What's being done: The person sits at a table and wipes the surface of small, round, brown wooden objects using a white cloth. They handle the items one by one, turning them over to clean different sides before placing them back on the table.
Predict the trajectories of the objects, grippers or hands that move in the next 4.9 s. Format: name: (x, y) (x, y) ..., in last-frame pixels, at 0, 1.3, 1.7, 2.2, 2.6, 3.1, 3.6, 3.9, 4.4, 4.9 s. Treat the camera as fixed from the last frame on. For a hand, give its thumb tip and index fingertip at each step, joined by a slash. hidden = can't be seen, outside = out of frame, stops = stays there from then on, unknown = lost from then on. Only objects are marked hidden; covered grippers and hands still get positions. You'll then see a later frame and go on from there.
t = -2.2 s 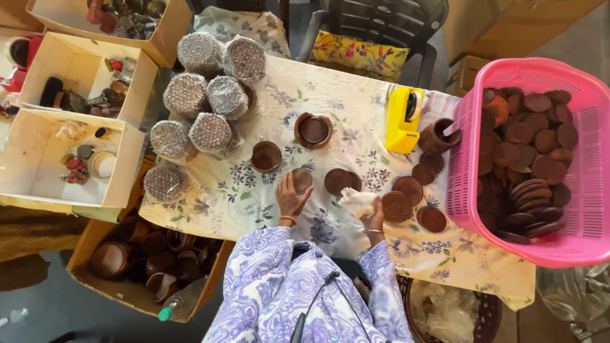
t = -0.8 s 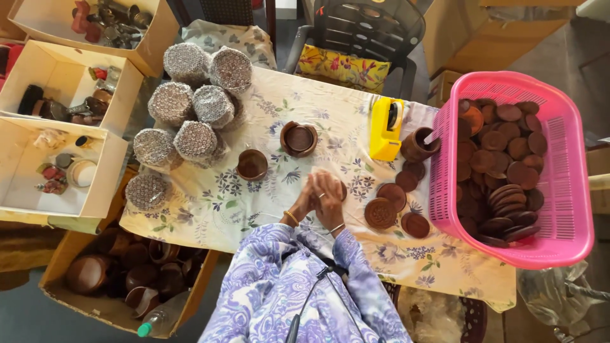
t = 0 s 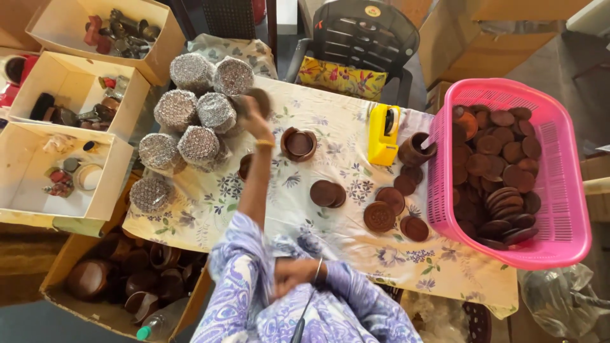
round brown wooden coaster: (257, 103) (464, 128) (388, 286) (349, 172) (317, 177) (314, 187) (319, 183) (314, 184) hidden hidden
small white cloth: hidden (450, 150) (404, 297) (347, 190) (325, 192) (323, 169) (304, 176) (333, 186) (300, 175) (303, 179)
left hand: (246, 99)/(250, 98) outside (283, 251)/(283, 237) (332, 173)/(330, 163) (313, 178)/(313, 176) (304, 179)/(317, 181) (308, 182)/(317, 189) (308, 178)/(312, 177) (298, 177)/(315, 178) (297, 181)/(312, 190)
right hand: (277, 289)/(281, 283) (455, 131)/(463, 132) (393, 287)/(394, 279) (345, 177)/(354, 180) (331, 178)/(335, 182) (319, 182)/(318, 170) (315, 190)/(314, 172) (331, 178)/(332, 167) (305, 188)/(304, 177) (300, 196)/(302, 182)

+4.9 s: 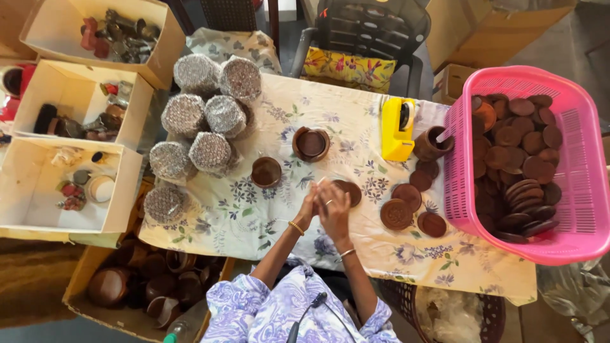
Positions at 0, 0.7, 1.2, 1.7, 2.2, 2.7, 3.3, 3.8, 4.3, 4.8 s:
round brown wooden coaster: hidden (325, 183) (325, 186) (325, 189) hidden hidden (333, 197) (333, 195) (333, 192) (332, 189)
small white cloth: (322, 183) (324, 187) (328, 177) (339, 179) (324, 180) (330, 176) (344, 175) (335, 177) (345, 177) (335, 180)
left hand: (314, 184)/(329, 191) (313, 181)/(328, 177) (318, 179)/(331, 188) (317, 175)/(329, 168) (305, 177)/(334, 183) (307, 169)/(333, 169) (314, 178)/(339, 186) (321, 182)/(344, 190) (310, 175)/(342, 178) (311, 176)/(339, 175)
right hand: (319, 201)/(321, 186) (324, 201)/(325, 183) (325, 191)/(327, 173) (338, 191)/(342, 174) (324, 194)/(324, 176) (323, 190)/(324, 170) (338, 186)/(341, 169) (336, 191)/(335, 171) (339, 185)/(342, 165) (327, 193)/(334, 174)

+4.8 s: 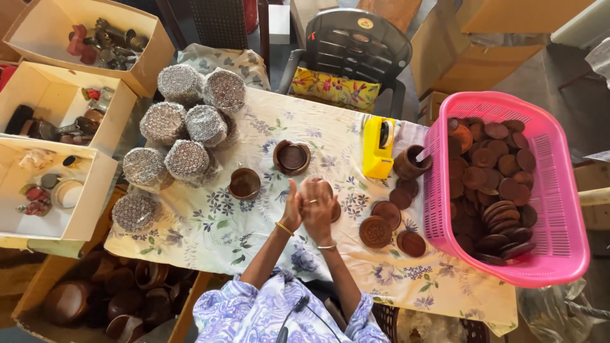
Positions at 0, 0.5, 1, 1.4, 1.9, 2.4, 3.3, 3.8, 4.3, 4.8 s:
round brown wooden coaster: (311, 194) (310, 192) (310, 189) (321, 215) (325, 180) (323, 208) (321, 215) (315, 197) (313, 195) (316, 199)
small white cloth: (314, 183) (304, 186) (312, 199) (326, 206) (335, 196) (332, 200) (329, 207) (327, 197) stops
left hand: (289, 179)/(318, 180) (305, 189)/(311, 200) (295, 177)/(308, 175) (319, 201)/(316, 215) (318, 185)/(321, 192) (319, 204)/(317, 214) (318, 203)/(324, 214) (316, 197)/(317, 206) (312, 193)/(315, 198) (312, 196)/(312, 202)
right hand: (306, 197)/(313, 177) (307, 197)/(309, 178) (315, 197)/(330, 181) (329, 191)/(318, 191) (328, 192)/(336, 182) (345, 186)/(326, 184) (333, 188)/(315, 196) (332, 187)/(325, 180) (329, 188)/(324, 182) (329, 187)/(321, 186)

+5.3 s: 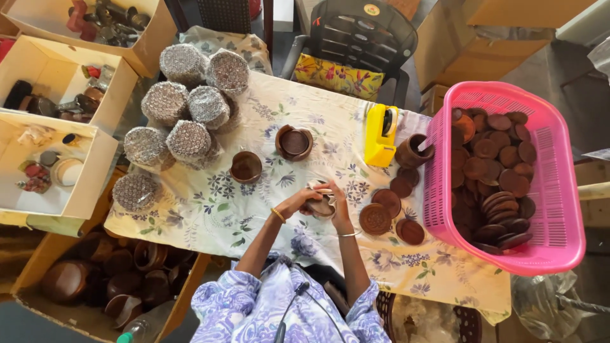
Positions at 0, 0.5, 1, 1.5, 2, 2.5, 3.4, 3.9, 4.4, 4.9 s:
round brown wooden coaster: (320, 205) (316, 205) (321, 198) (314, 183) (319, 193) (318, 190) (316, 192) (317, 191) (313, 187) (312, 189)
small white cloth: (325, 193) (327, 199) (331, 195) (326, 187) (329, 190) (330, 186) (326, 183) (330, 181) (326, 187) (322, 180)
left hand: (319, 192)/(317, 202) (316, 195)/(324, 197) (320, 194)/(319, 202) (315, 181)/(312, 178) (315, 181)/(319, 192) (311, 180)/(319, 187) (314, 182)/(319, 188) (312, 183)/(317, 189) (314, 182)/(316, 185) (306, 180)/(311, 182)
right hand: (336, 182)/(320, 184) (333, 183)/(317, 189) (339, 182)/(328, 182) (329, 182)/(328, 174) (335, 181)/(325, 179) (332, 181)/(326, 176) (330, 181)/(322, 179) stops

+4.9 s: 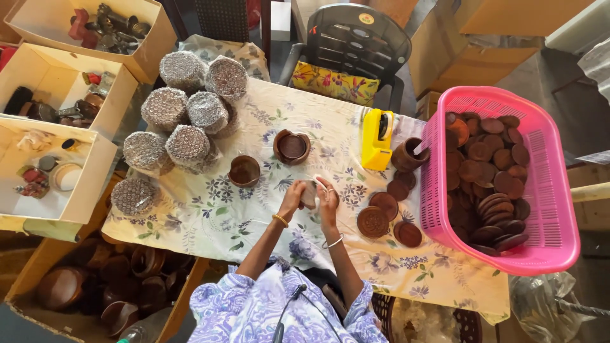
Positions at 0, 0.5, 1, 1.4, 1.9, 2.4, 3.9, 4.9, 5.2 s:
small white cloth: (319, 184) (328, 182) (328, 186) (315, 187) (319, 194) (305, 177) (313, 185) stops
left hand: (303, 184)/(308, 186) (307, 185)/(312, 193) (310, 189)/(313, 196) (307, 186)/(312, 192) (309, 186)/(310, 193) (294, 177)/(316, 176) (311, 201)/(314, 195) (315, 211)/(318, 202) (313, 207)/(314, 197)
right hand: (323, 184)/(318, 179) (332, 183)/(326, 175) (328, 183)/(324, 178) (322, 184)/(312, 183) (318, 188)/(313, 185) (305, 191)/(308, 175) (317, 188)/(317, 178) (320, 186)/(319, 178) (315, 188)/(314, 180)

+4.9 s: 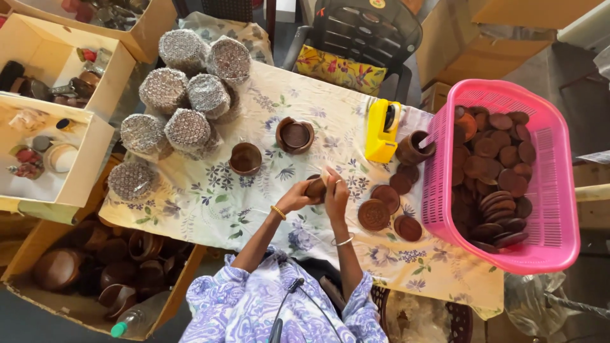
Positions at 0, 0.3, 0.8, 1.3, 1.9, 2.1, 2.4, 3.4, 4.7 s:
round brown wooden coaster: (316, 188) (313, 188) (306, 191) (310, 183) (310, 174) (310, 169) (311, 179) (311, 179) (311, 190)
small white cloth: (326, 175) (321, 175) (302, 179) (318, 172) hidden hidden hidden hidden (319, 185)
left hand: (317, 202)/(321, 192) (316, 197)/(317, 187) (311, 196)/(313, 193) (317, 190)/(318, 186) (297, 166)/(313, 168) (289, 162)/(314, 161) (294, 164)/(320, 167) (288, 164)/(321, 169) (311, 175)/(310, 188)
right hand: (324, 177)/(323, 169) (319, 179)/(318, 171) (312, 180)/(310, 172) (318, 177)/(316, 166) (298, 185)/(311, 162) (297, 185)/(310, 164) (307, 177)/(321, 157) (314, 181)/(317, 164) (322, 180)/(319, 174)

